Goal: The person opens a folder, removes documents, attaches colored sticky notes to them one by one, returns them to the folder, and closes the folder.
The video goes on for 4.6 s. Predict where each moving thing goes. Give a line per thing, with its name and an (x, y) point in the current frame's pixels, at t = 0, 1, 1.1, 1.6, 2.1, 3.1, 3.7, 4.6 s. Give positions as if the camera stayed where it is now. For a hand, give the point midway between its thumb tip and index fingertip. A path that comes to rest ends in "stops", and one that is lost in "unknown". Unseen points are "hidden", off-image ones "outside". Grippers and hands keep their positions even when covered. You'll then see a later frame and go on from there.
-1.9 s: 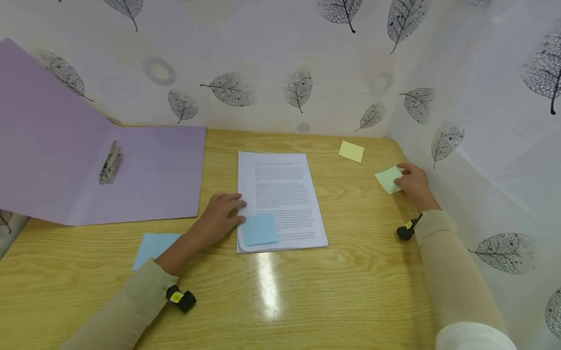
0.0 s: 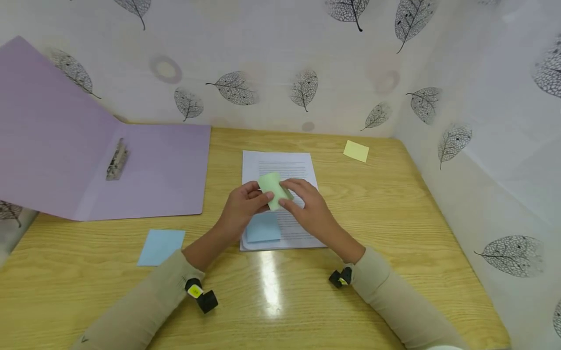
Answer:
green sticky note pad: (273, 192) (268, 193) (269, 193) (275, 198) (274, 200) (220, 210) (126, 236) (110, 249)
single green sticky note: hidden hidden hidden (277, 191) (289, 182) (303, 175) (307, 177) (307, 179)
left hand: (272, 191) (266, 186) (268, 187) (266, 185) (265, 186) (206, 198) (108, 225) (91, 233)
right hand: (279, 192) (272, 200) (271, 200) (285, 181) (296, 174) (311, 173) stops

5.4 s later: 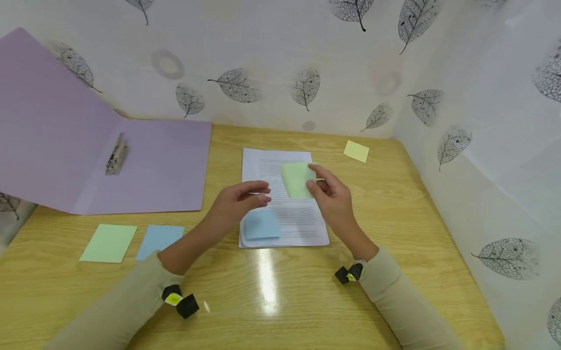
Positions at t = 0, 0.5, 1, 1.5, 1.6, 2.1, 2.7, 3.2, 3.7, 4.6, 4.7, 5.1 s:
single green sticky note: (299, 180) (293, 190) (285, 197) (288, 196) (289, 194) (296, 196) stops
left hand: (263, 191) (273, 179) (272, 181) (275, 180) (276, 179) (284, 180) (284, 185) (283, 186) (287, 183) (272, 186) (269, 189) (249, 212)
right hand: (306, 175) (301, 182) (295, 192) (298, 183) (299, 181) (304, 183) (303, 188) (303, 187) (298, 185) (313, 182) (313, 183) (313, 192)

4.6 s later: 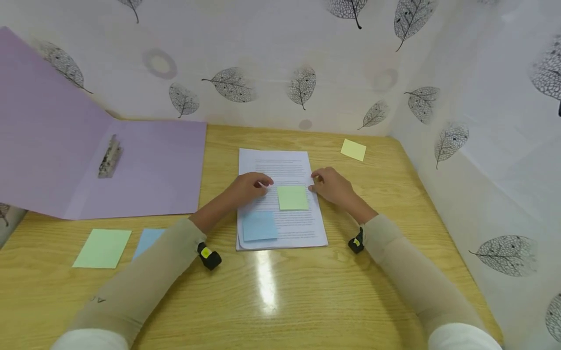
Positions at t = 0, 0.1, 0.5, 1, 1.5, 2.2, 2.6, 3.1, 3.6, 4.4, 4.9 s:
white printed sheet: (280, 197) (280, 197) (280, 197) (280, 197) (280, 197) (280, 197) (280, 197) (280, 197) (279, 197) (275, 189) (258, 166)
left hand: (269, 187) (266, 190) (246, 213) (245, 218) (244, 218) (244, 219) (244, 219) (247, 220) (264, 239) (250, 197) (225, 183)
right hand: (310, 182) (310, 182) (310, 192) (332, 169) (358, 146) (356, 150) (349, 151) (312, 181) (311, 185) (319, 190) (312, 203)

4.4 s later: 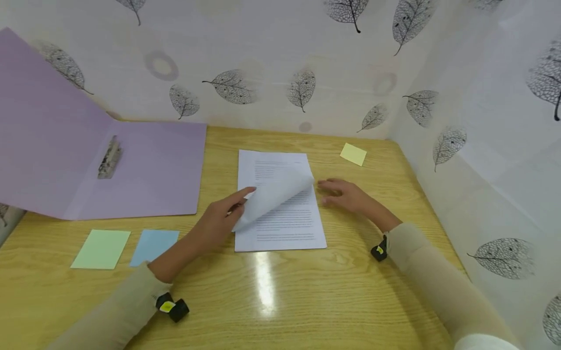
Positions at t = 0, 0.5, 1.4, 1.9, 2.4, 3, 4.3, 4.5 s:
white printed sheet: (274, 191) (257, 168) (198, 153) (182, 161) stops
left hand: (249, 199) (224, 184) (155, 173) (139, 177) (132, 170) (233, 205) (240, 225) (241, 225)
right hand: (318, 192) (311, 205) unknown

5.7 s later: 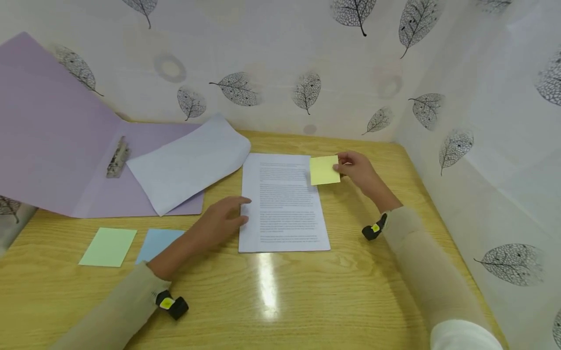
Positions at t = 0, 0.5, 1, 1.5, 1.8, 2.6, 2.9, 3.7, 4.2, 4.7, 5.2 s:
yellow sticky note pad: (325, 170) (285, 179) (280, 179) (281, 185) (286, 188) (288, 192) (289, 194) (268, 187) (188, 203) (72, 232) (50, 249)
single yellow sticky note: hidden hidden hidden hidden (292, 176) (299, 177) (303, 176) (313, 162) (315, 162) (311, 164) (310, 165)
left hand: (250, 208) (272, 179) (273, 184) (276, 184) (278, 187) (278, 187) (277, 185) (251, 182) (167, 200) (52, 232) (17, 246)
right hand: (333, 162) (298, 168) (281, 182) (283, 179) (295, 168) (301, 171) (309, 167) (324, 157) (326, 157) (322, 158) (321, 159)

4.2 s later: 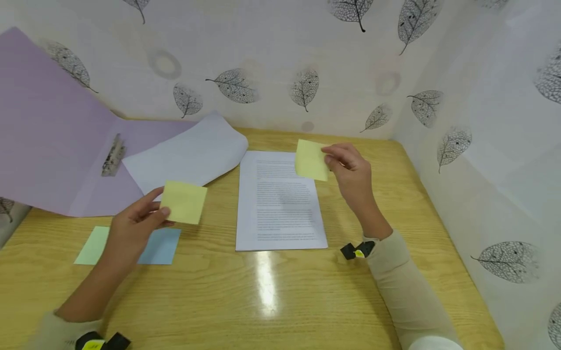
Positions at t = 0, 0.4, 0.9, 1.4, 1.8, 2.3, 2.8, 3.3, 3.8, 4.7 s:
yellow sticky note pad: (183, 202) (65, 232) (43, 249) stops
single yellow sticky note: (312, 160) (309, 162) (308, 163) (305, 166) (300, 170) (291, 192) (282, 192) (279, 202) (279, 210) (281, 208)
left hand: (163, 199) (46, 231) (11, 246) unknown
right hand: (323, 155) (320, 156) (318, 157) (316, 158) (312, 164) (299, 180) (282, 203) (286, 197) stops

